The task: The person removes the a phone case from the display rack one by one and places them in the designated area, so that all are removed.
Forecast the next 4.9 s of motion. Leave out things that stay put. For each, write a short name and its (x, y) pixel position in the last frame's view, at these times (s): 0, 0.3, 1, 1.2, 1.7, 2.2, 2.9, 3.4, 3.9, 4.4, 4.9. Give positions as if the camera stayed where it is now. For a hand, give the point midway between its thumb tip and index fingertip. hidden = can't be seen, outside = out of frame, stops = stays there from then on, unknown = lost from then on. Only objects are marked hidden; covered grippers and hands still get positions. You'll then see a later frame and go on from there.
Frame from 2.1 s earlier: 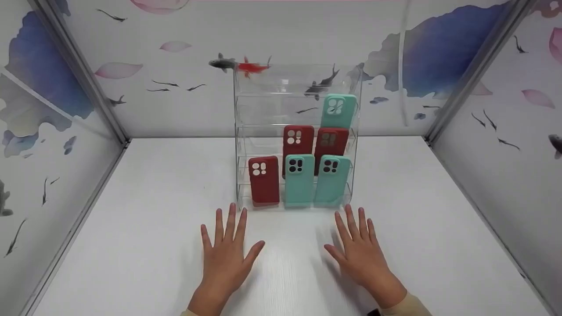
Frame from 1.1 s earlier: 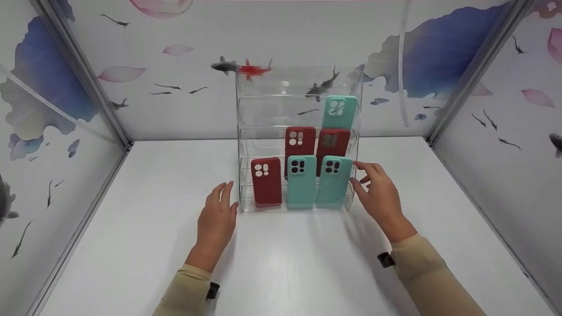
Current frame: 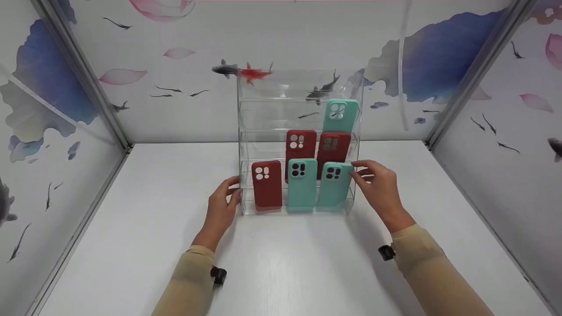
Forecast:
teal phone case: (335, 185) (335, 186) (334, 176) (326, 178) (290, 209) (262, 242) (259, 254) (257, 259) stops
right hand: (355, 169) (355, 171) (354, 163) (348, 164) (309, 190) (278, 212) (274, 224) (274, 229) (274, 230) (288, 207) (317, 162)

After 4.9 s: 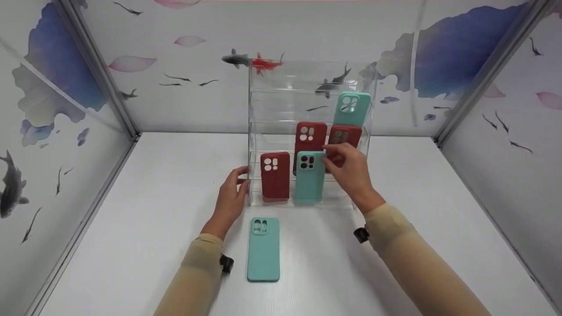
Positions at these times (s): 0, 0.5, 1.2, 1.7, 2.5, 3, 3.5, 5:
teal phone case: (310, 177) (310, 177) (311, 173) (305, 183) (297, 227) (297, 238) (296, 246) (295, 251)
right hand: (326, 155) (328, 159) (330, 158) (326, 164) (314, 200) (312, 209) (309, 218) (307, 222)

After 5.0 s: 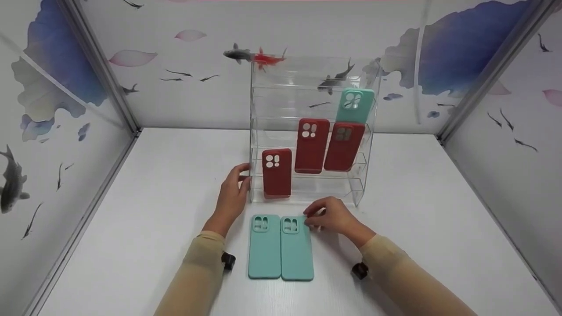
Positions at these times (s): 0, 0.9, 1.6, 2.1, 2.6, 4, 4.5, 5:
red phone case: (277, 173) (277, 173) (277, 173) (277, 173) (280, 173) (314, 191) (329, 212) (328, 230)
right hand: (308, 219) (300, 172) (294, 153) (294, 156) (296, 158) (332, 168) (344, 186) (342, 202)

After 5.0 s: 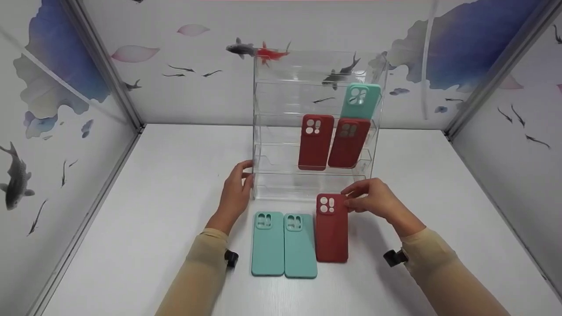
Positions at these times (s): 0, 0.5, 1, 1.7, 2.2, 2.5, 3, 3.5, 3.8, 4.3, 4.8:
red phone case: (332, 227) (331, 239) (332, 245) stops
right hand: (346, 199) (344, 211) (341, 216) (341, 218) (343, 203) (351, 179) (370, 144) (374, 125) (371, 124) (371, 129) (373, 131)

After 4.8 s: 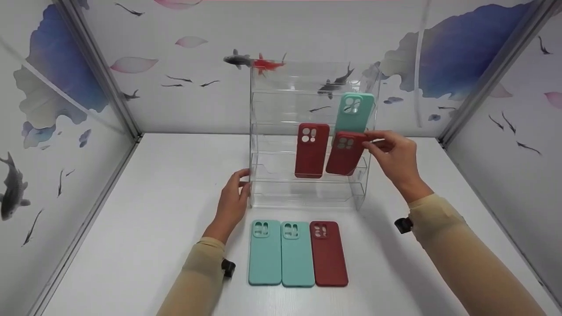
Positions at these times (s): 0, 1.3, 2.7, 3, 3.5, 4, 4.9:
red phone case: (346, 154) (353, 150) (359, 208) (358, 215) (358, 229) (359, 239) (360, 252)
right hand: (368, 139) (380, 136) (373, 184) (372, 190) (371, 201) (367, 209) (366, 223)

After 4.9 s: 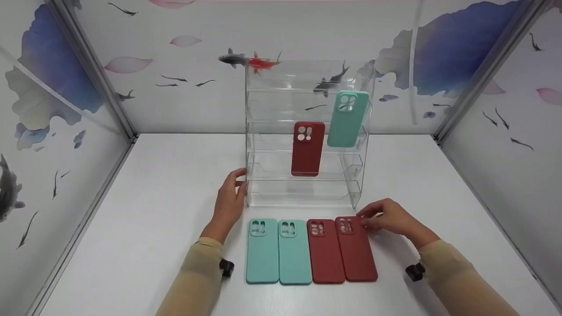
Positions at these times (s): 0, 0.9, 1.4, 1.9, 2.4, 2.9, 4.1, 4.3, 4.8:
red phone case: (307, 149) (307, 149) (307, 149) (307, 149) (307, 149) (308, 148) (314, 147) (316, 146) (324, 163)
right hand: (363, 220) (359, 218) (346, 196) (339, 157) (335, 140) (326, 128) (334, 130) (339, 131) (346, 144)

